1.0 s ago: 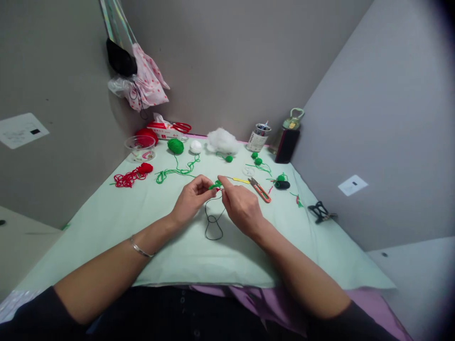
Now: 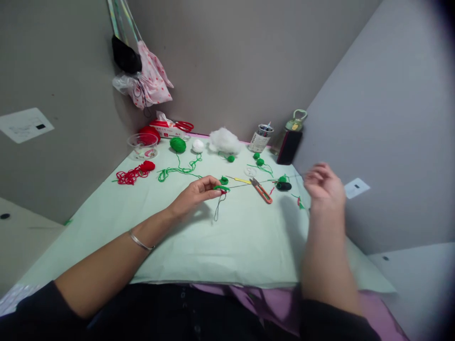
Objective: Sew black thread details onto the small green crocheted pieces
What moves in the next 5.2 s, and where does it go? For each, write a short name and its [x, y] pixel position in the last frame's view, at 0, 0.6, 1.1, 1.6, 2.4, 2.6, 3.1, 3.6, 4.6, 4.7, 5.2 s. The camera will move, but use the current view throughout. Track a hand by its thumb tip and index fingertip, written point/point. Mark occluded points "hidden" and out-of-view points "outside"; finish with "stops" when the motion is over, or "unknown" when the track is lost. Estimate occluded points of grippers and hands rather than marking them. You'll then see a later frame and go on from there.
crocheted watermelon slice: [223, 189] [221, 187] [215, 183] [220, 185] [221, 187] [222, 189] [220, 187] [219, 187] [219, 188] stops
needle with black thread: [256, 183] [222, 201] [249, 175] [226, 196] [227, 202] stops
left hand: [223, 192]/[221, 189] [222, 190]/[220, 187] [216, 185]/[214, 181] [220, 186]/[218, 185] [219, 188]/[218, 190] [221, 189]/[220, 191] [219, 186]/[215, 189] [218, 186]/[215, 189] [219, 187]/[215, 190] [219, 187]/[215, 191] [219, 189]/[219, 191]
right hand: [320, 153]/[306, 167] [232, 188]/[230, 191] [277, 166]/[276, 168] [231, 187]/[228, 184] [225, 186]/[226, 194] [221, 191]/[225, 198] [238, 184]/[232, 174] [234, 185]/[230, 188] stops

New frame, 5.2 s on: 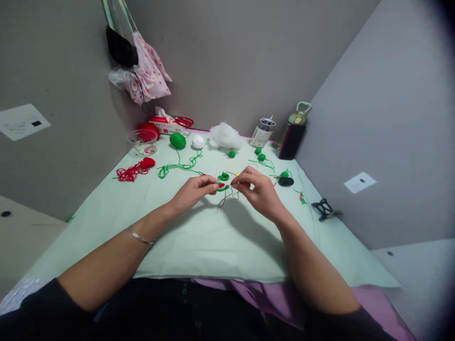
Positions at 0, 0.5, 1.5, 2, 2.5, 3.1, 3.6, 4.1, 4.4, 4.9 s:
crocheted watermelon slice: [222, 187] [225, 189] [222, 190] [216, 182] [192, 161] [222, 180] [215, 175] [208, 169] [214, 175] [218, 180]
needle with black thread: [229, 196] [227, 198] [221, 201] [215, 198] [299, 168] [227, 197] [222, 196] [206, 198] [208, 214] [217, 209]
left hand: [220, 185]/[220, 187] [221, 187]/[224, 190] [222, 188]/[220, 192] [216, 183]/[213, 186] [194, 165]/[191, 166] [219, 182]/[219, 182] [215, 176]/[213, 178] [208, 174]/[203, 175] [212, 177]/[210, 178] [216, 180]/[214, 182]
right hand: [234, 184]/[231, 187] [232, 186]/[230, 189] [224, 192]/[224, 190] [226, 195]/[220, 199] [400, 155]/[406, 163] [227, 183]/[227, 188] [224, 183]/[225, 188] [207, 212]/[206, 217] [221, 205]/[212, 208] [235, 179]/[232, 183]

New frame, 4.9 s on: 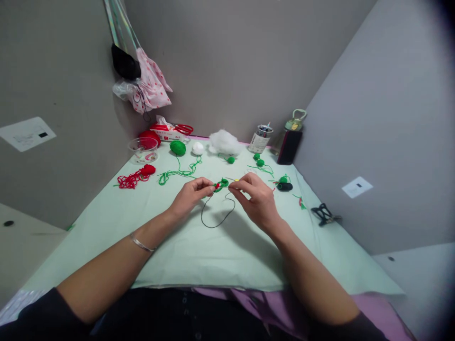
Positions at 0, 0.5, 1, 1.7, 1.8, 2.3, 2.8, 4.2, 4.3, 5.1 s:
crocheted watermelon slice: [218, 187] [210, 176] [215, 181] [214, 181] [214, 182] [214, 182] [215, 185] [213, 181] [213, 182] [200, 173]
orange thread snips: [258, 186] [256, 183] [246, 172] [226, 184] [226, 184] [226, 186] [224, 188] [260, 192] [271, 207] [275, 203]
left hand: [216, 187]/[214, 189] [208, 177]/[205, 179] [213, 183]/[211, 185] [213, 183]/[212, 185] [213, 184]/[213, 185] [214, 184]/[213, 185] [216, 188]/[217, 188] [212, 182]/[211, 185] [212, 183]/[211, 186] [199, 174]/[197, 178]
right hand: [234, 186]/[231, 190] [254, 187]/[253, 188] [249, 174]/[242, 174] [225, 190]/[225, 185] [224, 190]/[225, 185] [223, 190]/[223, 187] [222, 192]/[222, 189] [257, 186]/[261, 195] [258, 188]/[260, 194] [226, 189]/[224, 187]

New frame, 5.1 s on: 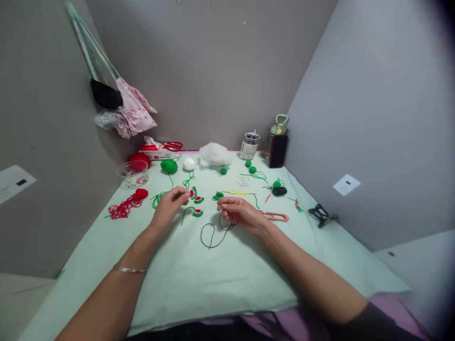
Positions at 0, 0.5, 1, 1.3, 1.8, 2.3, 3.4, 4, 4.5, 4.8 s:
crocheted watermelon slice: [193, 192] [187, 195] [181, 198] stops
needle with black thread: [216, 234] [217, 230] [214, 237] [216, 225] [228, 213] [221, 180] [211, 225] [223, 212] [218, 214] [206, 211]
left hand: [191, 195]/[190, 198] [191, 200]/[193, 201] [212, 222]/[213, 227] [206, 209]/[207, 213] [183, 187]/[182, 183] [159, 179]/[155, 176] [215, 212]/[213, 201] [211, 208]/[210, 209] [201, 201]/[200, 203] [197, 195]/[199, 196]
right hand: [220, 208]/[218, 204] [227, 214]/[229, 218] [229, 225]/[228, 230] [231, 212]/[230, 214] [274, 168]/[278, 168] [300, 166]/[303, 169] [215, 207]/[217, 210] [228, 196]/[230, 198] [218, 204]/[223, 204] [208, 218]/[206, 218]

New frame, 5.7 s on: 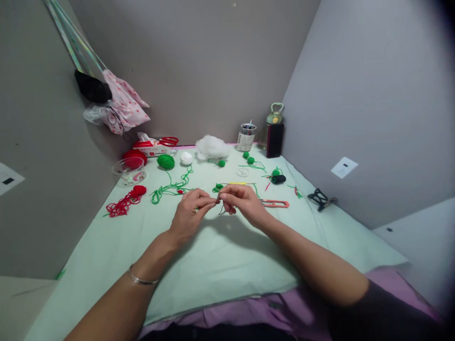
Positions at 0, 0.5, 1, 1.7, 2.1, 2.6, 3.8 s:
left hand: [216, 203]/[220, 203] [212, 200]/[202, 204] [204, 192]/[198, 191] [215, 202]/[216, 205] [214, 202]/[210, 208] [202, 190]/[191, 192] [187, 255]/[195, 254]
right hand: [219, 196]/[219, 202] [217, 197]/[218, 202] [226, 187]/[226, 192] [215, 206]/[212, 210] [219, 195]/[220, 200] [218, 197]/[219, 200] [226, 162]/[229, 164]

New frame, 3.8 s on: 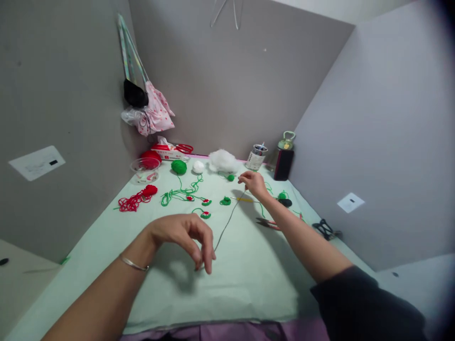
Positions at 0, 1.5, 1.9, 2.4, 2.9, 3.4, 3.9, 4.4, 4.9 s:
needle with black thread: [227, 224] [212, 260] stops
small green crocheted ball: [230, 177] [215, 199] [215, 199] [216, 201] [218, 203] [216, 206] [219, 204] [222, 209] [221, 210]
left hand: [204, 260]/[208, 261] [217, 200]/[219, 195] [212, 195]/[217, 201] [215, 199]/[215, 200] [221, 208]/[217, 205] [206, 189]/[205, 189] [220, 206]/[224, 199] [222, 215]/[225, 206] [222, 214]/[224, 207]
right hand: [237, 177]/[238, 179] [231, 203]/[227, 204] [228, 209]/[227, 211] [224, 214]/[225, 220] [223, 214]/[224, 220] [221, 214]/[221, 217] [225, 212]/[222, 214] [225, 215]/[225, 217] [222, 221]/[223, 218]

